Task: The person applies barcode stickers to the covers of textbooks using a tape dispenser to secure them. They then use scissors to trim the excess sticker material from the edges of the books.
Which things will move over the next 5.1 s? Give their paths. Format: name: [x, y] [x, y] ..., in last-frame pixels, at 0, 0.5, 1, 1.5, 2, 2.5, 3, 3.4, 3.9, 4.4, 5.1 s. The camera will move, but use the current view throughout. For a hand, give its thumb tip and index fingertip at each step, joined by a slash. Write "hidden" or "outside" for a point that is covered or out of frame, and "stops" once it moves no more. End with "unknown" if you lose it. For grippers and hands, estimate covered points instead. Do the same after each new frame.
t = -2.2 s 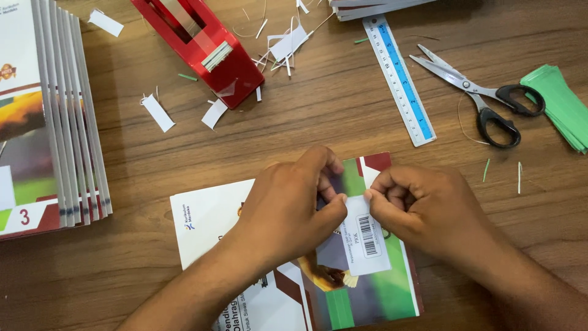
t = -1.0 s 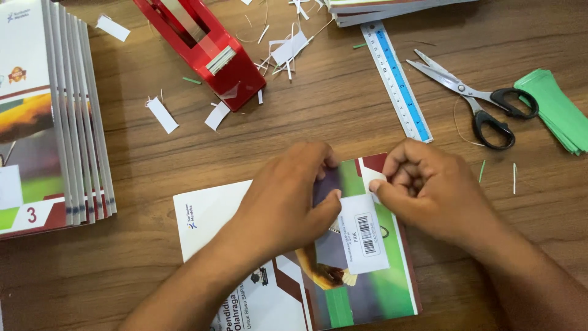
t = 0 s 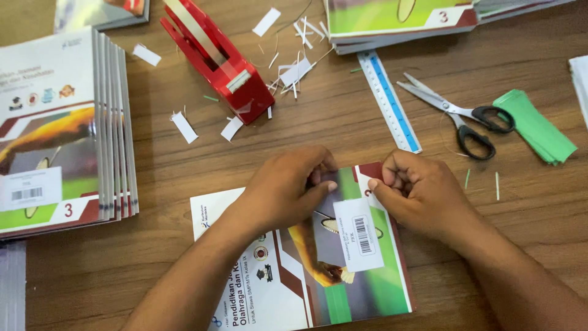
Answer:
left hand: [328, 193]/[329, 173] [251, 101]/[231, 88] [225, 87]/[207, 69] [223, 89]/[211, 72] [214, 90]/[216, 66] [216, 90]/[221, 67] [214, 90]/[203, 59] [248, 159]/[285, 136] [411, 327]/[399, 318] [374, 323]/[376, 320] [323, 294]/[327, 276]
right hand: [377, 180]/[388, 184] [380, 180]/[392, 185] [255, 76]/[265, 40] [216, 53]/[219, 10] [242, 75]/[251, 49] [241, 81]/[249, 51] [255, 82]/[252, 24] [360, 168]/[334, 99] [438, 272]/[462, 193] [408, 317]/[418, 268] [416, 272]/[414, 233]

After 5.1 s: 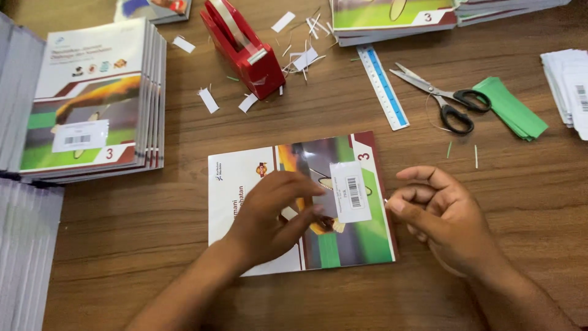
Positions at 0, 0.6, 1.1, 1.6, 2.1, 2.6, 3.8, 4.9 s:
left hand: [318, 210]/[321, 193] [339, 207]/[358, 185] [332, 212]/[356, 184] [328, 211]/[355, 185] [334, 220]/[353, 184] [328, 219]/[352, 184] [338, 217]/[352, 180] [350, 216]/[355, 181]
right hand: [399, 207]/[399, 179] [374, 231]/[372, 193] [372, 236]/[378, 200] [372, 237]/[379, 203] [370, 237]/[379, 205] [372, 235]/[380, 206] [372, 237]/[381, 202] [384, 224]/[390, 200]

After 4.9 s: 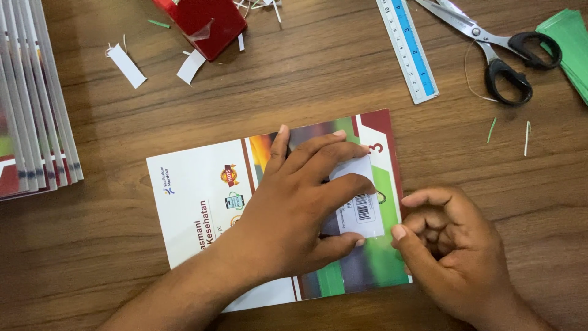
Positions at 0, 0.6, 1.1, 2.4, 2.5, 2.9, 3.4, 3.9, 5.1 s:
sports textbook with barcode label: [280, 211] [280, 211] [280, 211] [328, 239] [328, 232] [358, 215] [260, 187] outside outside
white barcode label: [357, 200] [357, 200] [357, 200] [348, 305] [346, 298] [351, 313] [270, 287] outside outside
left hand: [358, 240]/[364, 195] [375, 205]/[363, 184] [367, 286]/[361, 258] outside/[191, 273] outside/[284, 288] outside/[263, 291] outside/[146, 327] outside [45, 217]/outside
right hand: [399, 238]/[407, 204] [404, 227]/[414, 204] [410, 217]/[422, 201] [395, 275]/[422, 223] [395, 275]/[423, 224] [415, 309]/[416, 240] [317, 260]/[325, 201] outside/[16, 135] [117, 219]/[115, 203]

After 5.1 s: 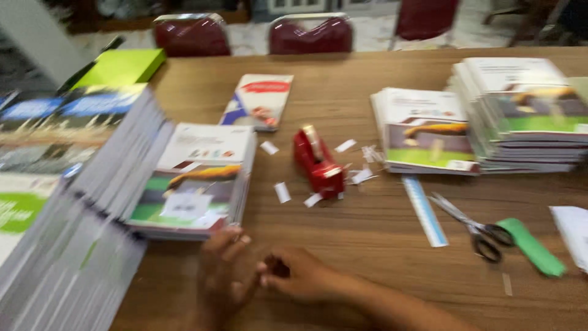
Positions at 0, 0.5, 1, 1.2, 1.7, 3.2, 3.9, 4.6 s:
sports textbook: [427, 129] [427, 129] [427, 129] [418, 126] [411, 124] [372, 308] [367, 293] [367, 293]
black-handled scissors: [470, 226] [470, 226] [470, 226] [470, 226] [470, 226] [470, 226] [459, 230] outside
left hand: [264, 261]/[246, 240] [429, 201]/[417, 183] [420, 202]/[404, 175] [414, 200]/[400, 180] [397, 183]/[404, 179] outside/[364, 303] [528, 243]/[525, 215] [537, 238]/[546, 224]
right hand: [268, 282]/[269, 272] [447, 208]/[445, 189] [413, 177]/[418, 149] [410, 175]/[415, 152] [442, 154]/[438, 146] outside [490, 252]/[497, 245] outside

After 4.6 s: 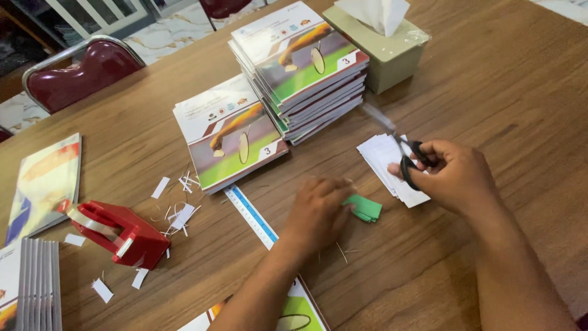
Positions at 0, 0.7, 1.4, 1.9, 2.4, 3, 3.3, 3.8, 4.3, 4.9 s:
black-handled scissors: [401, 144] [405, 150] [400, 146] [395, 155] [340, 178] [222, 164] [210, 184] [195, 245] [189, 250] [189, 249]
white barcode label: [393, 170] [393, 170] [399, 165] [361, 186] [267, 191] [174, 261] [152, 239] [98, 231] [105, 230] [108, 229]
left hand: [350, 205]/[353, 187] [354, 207]/[351, 180] [355, 218]/[350, 190] [359, 213]/[327, 162] [266, 217]/[233, 188] [144, 302]/[139, 250] [145, 274]/[154, 267] [112, 260]/[117, 246] [122, 259]/[123, 251] [124, 261]/[126, 250]
right hand: [392, 171]/[412, 165] [414, 186]/[425, 165] [411, 172]/[421, 150] [364, 190]/[379, 169] [306, 217]/[319, 203] [188, 228]/[194, 211] [171, 223]/[179, 213] [170, 285]/[178, 269] [165, 290]/[171, 274] [164, 293]/[175, 276]

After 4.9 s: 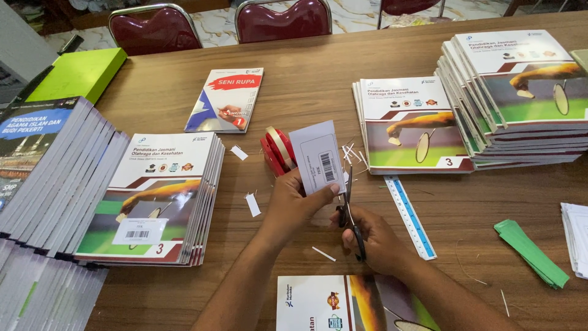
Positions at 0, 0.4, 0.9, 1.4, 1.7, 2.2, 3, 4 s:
white barcode label: [318, 159] [317, 158] [316, 158] [315, 157] [314, 157] [309, 158] [321, 176] [316, 174]
left hand: [333, 191]/[330, 183] [332, 190]/[329, 183] [330, 191]/[329, 184] [328, 189]/[327, 182] [328, 189]/[326, 184] [324, 182]/[322, 181] [331, 187]/[328, 184] [328, 184]/[325, 186]
right hand: [342, 234]/[334, 224] [342, 231]/[335, 226] [340, 233]/[341, 235] [337, 232]/[343, 238] [337, 234]/[343, 236] [335, 233]/[344, 238] [338, 235]/[338, 235] [335, 232]/[343, 236]

